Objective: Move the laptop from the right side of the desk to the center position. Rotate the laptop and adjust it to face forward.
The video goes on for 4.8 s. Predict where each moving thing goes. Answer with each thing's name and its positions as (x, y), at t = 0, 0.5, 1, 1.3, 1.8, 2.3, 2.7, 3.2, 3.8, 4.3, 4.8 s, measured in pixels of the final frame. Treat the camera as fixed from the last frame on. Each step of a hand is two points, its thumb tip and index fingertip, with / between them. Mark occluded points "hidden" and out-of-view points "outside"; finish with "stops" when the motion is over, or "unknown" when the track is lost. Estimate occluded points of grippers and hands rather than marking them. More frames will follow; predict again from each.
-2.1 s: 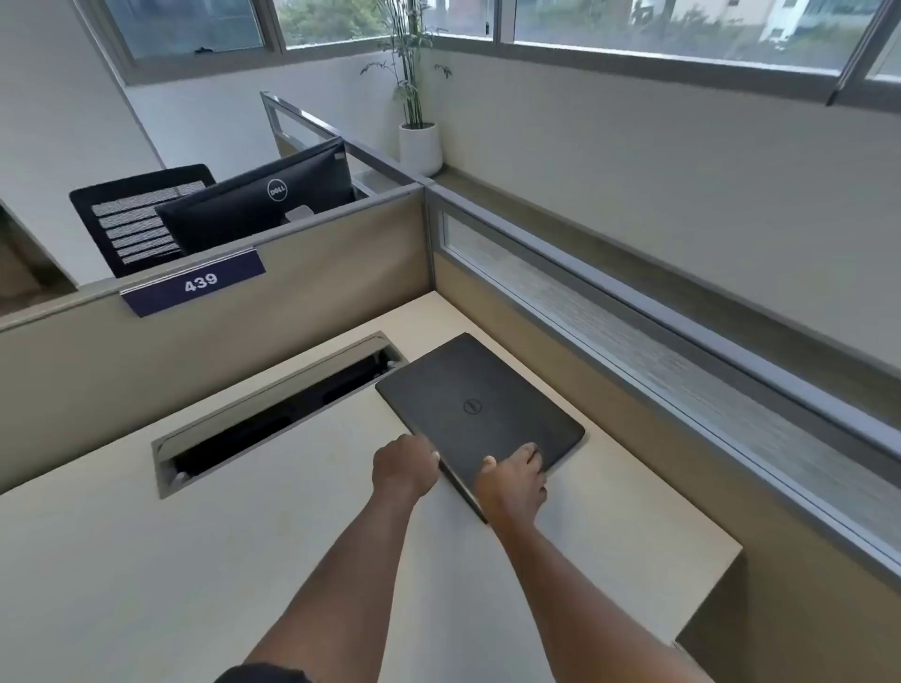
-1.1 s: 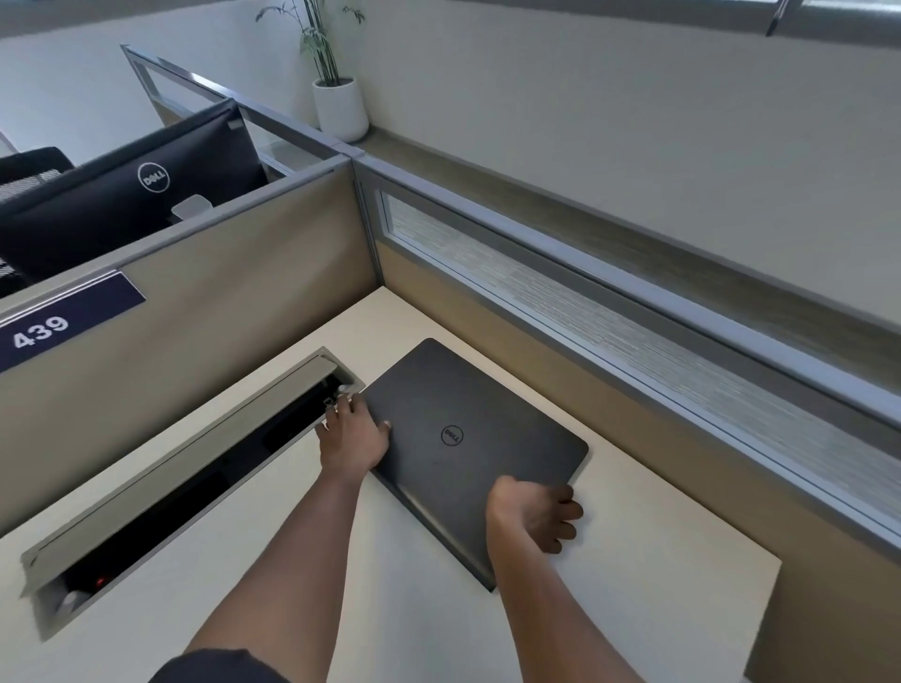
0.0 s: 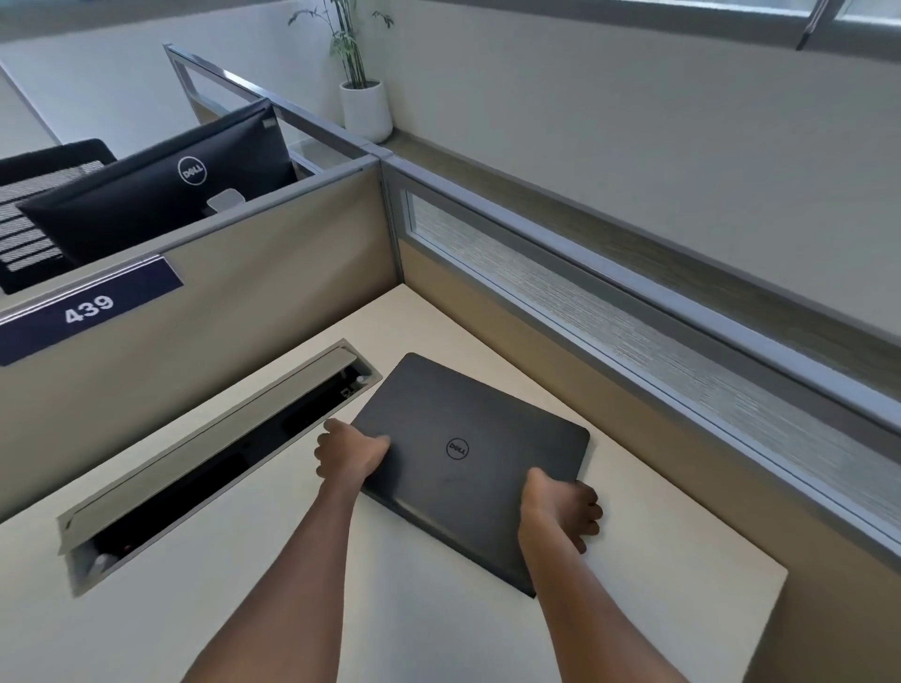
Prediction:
dark gray Dell laptop: (460, 456) (407, 502) (292, 598) (243, 630) (239, 623) (241, 624) (237, 632) (232, 638) (230, 636) (240, 622) (244, 625)
left hand: (384, 444)/(341, 439) (318, 531)/(274, 545) outside outside outside outside outside outside outside outside outside
right hand: (538, 482)/(565, 495) (498, 483)/(513, 482) (379, 523)/(389, 514) (326, 532)/(347, 520) (324, 523)/(353, 505) (330, 525)/(355, 498) (338, 554)/(356, 501) (338, 584)/(344, 527) (251, 589)/(251, 535) (227, 573)/(234, 510) (242, 573)/(253, 507)

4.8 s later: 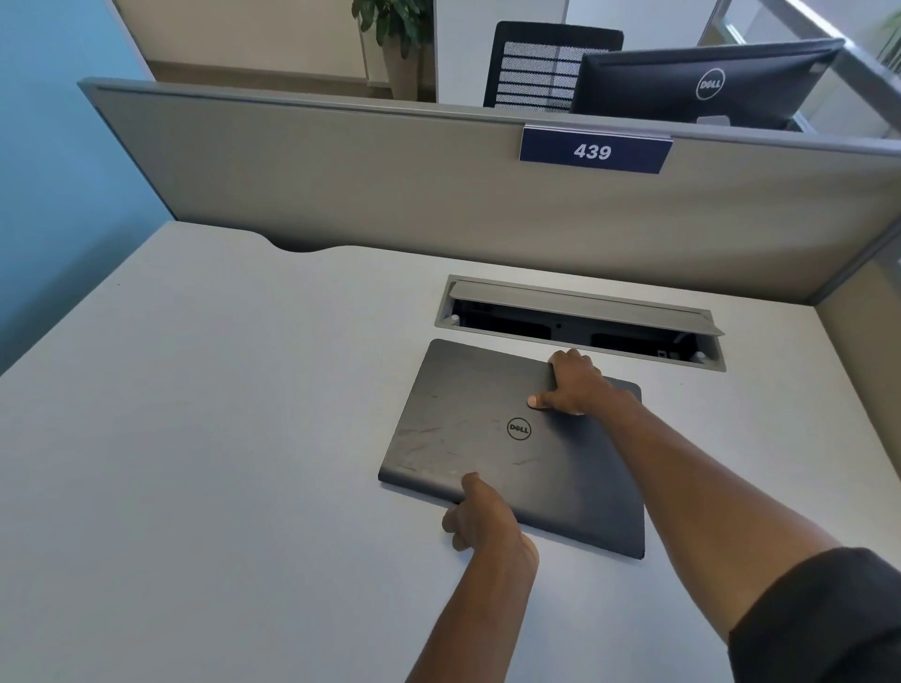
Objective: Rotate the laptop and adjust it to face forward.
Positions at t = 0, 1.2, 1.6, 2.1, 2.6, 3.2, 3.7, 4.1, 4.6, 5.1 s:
dark gray Dell laptop: (518, 435) (544, 452) (523, 444) (527, 428) (530, 424) (534, 424) (532, 427) stops
left hand: (478, 478)/(472, 501) (468, 417)/(469, 416) (482, 369)/(497, 363) (539, 355)/(552, 337) (547, 370)/(556, 356) (554, 374)/(559, 360) (542, 413)/(541, 376) (501, 464)/(492, 425) (467, 492)/(415, 444) (472, 501)/(419, 435)
right hand: (528, 404)/(558, 371) (593, 461)/(617, 474) (563, 509)/(567, 503) (517, 504)/(518, 513) (520, 497)/(510, 511) (520, 494)/(511, 512) (520, 492)/(511, 521) (543, 501)/(547, 524) (623, 517)/(670, 497) (627, 517)/(651, 475)

